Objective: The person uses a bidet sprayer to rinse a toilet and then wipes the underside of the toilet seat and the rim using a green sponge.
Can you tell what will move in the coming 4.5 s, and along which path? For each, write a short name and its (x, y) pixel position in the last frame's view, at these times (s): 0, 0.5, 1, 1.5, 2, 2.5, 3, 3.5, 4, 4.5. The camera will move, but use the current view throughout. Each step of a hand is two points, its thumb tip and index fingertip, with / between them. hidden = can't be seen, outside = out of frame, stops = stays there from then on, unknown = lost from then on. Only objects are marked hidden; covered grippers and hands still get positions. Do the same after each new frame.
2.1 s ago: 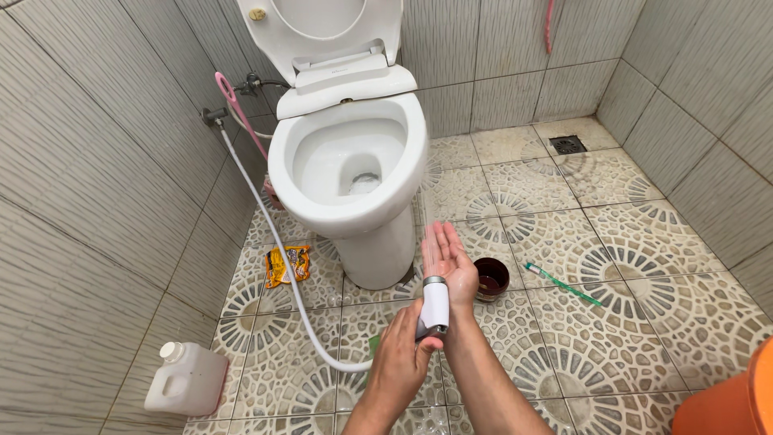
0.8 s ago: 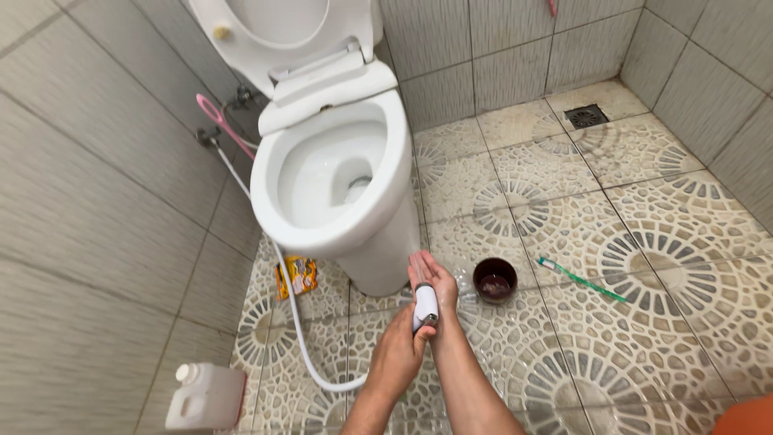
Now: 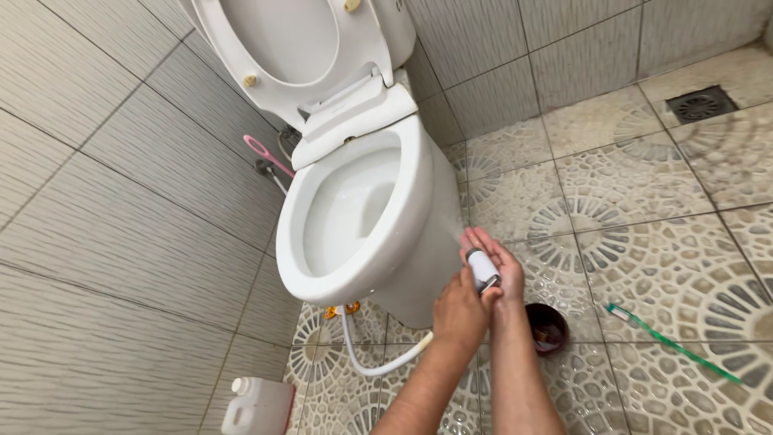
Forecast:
white bidet sprayer with hose: (484, 272) (491, 265) (498, 264) (496, 262) (495, 261) (492, 262) (485, 277) (483, 311) (460, 342) (429, 369)
left hand: (500, 292)/(469, 274) (512, 287)/(476, 266) (516, 287)/(481, 265) (517, 287)/(477, 262) (514, 288)/(470, 253) (510, 288)/(475, 263) (501, 300)/(472, 280) (493, 330)/(468, 307) (467, 358)/(447, 337) (436, 391)/(419, 366)
right hand: (495, 242)/(475, 229) (501, 236)/(476, 226) (511, 235)/(486, 221) (508, 228)/(479, 214) (507, 229)/(485, 206) (507, 230)/(488, 207) (499, 253)/(483, 236) (500, 294)/(490, 276) (474, 321)/(467, 309) (453, 341)/(445, 325)

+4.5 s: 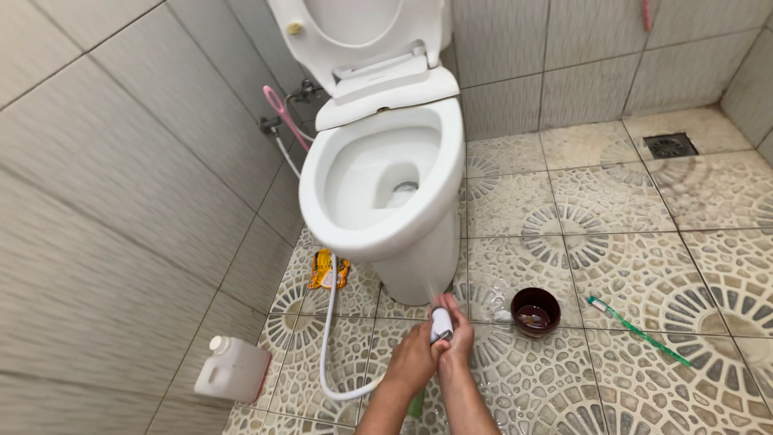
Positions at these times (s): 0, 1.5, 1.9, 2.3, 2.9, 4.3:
white bidet sprayer with hose: (441, 325) (374, 338) (328, 324) (288, 319) (280, 312) hidden
left hand: (448, 344)/(430, 324) (374, 360)/(370, 341) (320, 347)/(335, 325) (281, 333)/(307, 311) (273, 334)/(296, 309) (309, 334)/(322, 312)
right hand: (456, 308)/(448, 295) (406, 305)/(399, 294) (351, 291)/(357, 275) (286, 284)/(315, 258) (284, 302)/(310, 273) (300, 307)/(319, 279)

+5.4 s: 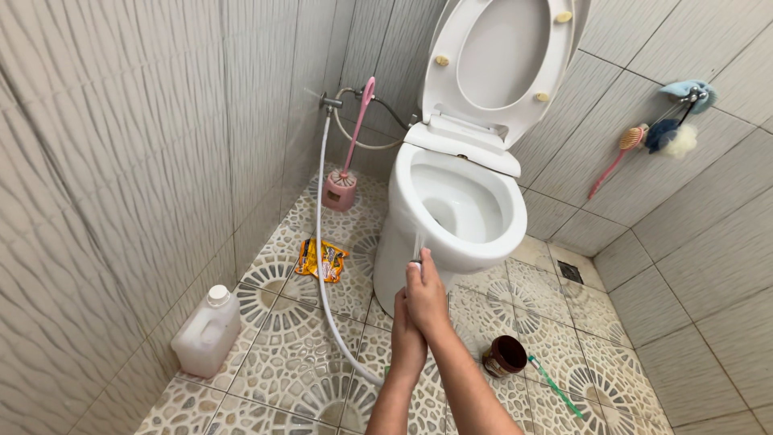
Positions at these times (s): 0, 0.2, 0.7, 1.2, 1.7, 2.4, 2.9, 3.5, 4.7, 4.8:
white bidet sprayer with hose: (414, 269) (422, 271) (443, 271) (464, 276) (455, 273) (464, 277) (463, 275) (471, 278) (480, 290) (479, 288)
left hand: (415, 298)/(418, 286) (422, 293)/(423, 281) (445, 290)/(442, 274) (460, 294)/(461, 279) (454, 293)/(449, 275) (459, 297)/(456, 281) (462, 297)/(457, 278) (471, 299)/(463, 275) (480, 309)/(469, 289) (478, 309)/(467, 289)
right hand: (413, 265)/(425, 249) (427, 261)/(433, 245) (453, 257)/(450, 237) (478, 262)/(478, 244) (469, 260)/(467, 242) (481, 265)/(481, 248) (480, 265)/(485, 249) (490, 267)/(459, 261) (488, 221)/(475, 223) (490, 223)/(478, 223)

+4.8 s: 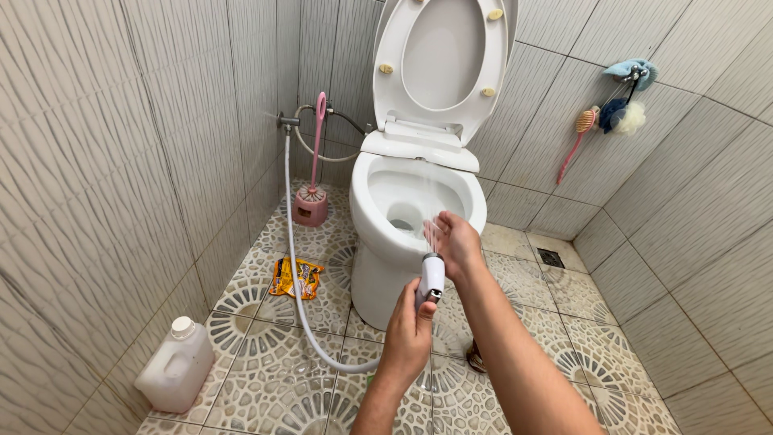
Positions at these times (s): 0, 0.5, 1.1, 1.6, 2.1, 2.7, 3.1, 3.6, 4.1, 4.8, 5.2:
white bidet sprayer with hose: (432, 279) (418, 269) (430, 285) (435, 298) (439, 298) (451, 266) (440, 275) stops
left hand: (430, 300)/(424, 282) (418, 288)/(411, 272) (411, 289)/(413, 268) (398, 228)/(403, 222) (406, 229)/(410, 231) (444, 272)/(442, 263) (432, 283)/(433, 273) (433, 287)/(434, 276) (437, 289)/(434, 278) (441, 289)/(442, 279) (438, 289)/(436, 277)
right hand: (448, 214)/(437, 215) (437, 278)/(408, 280) (429, 300)/(419, 278) (439, 321)/(417, 307) (444, 322)/(423, 313) (456, 283)/(435, 269) (443, 294)/(426, 278) (442, 298)/(426, 281) (446, 302)/(428, 282) stops

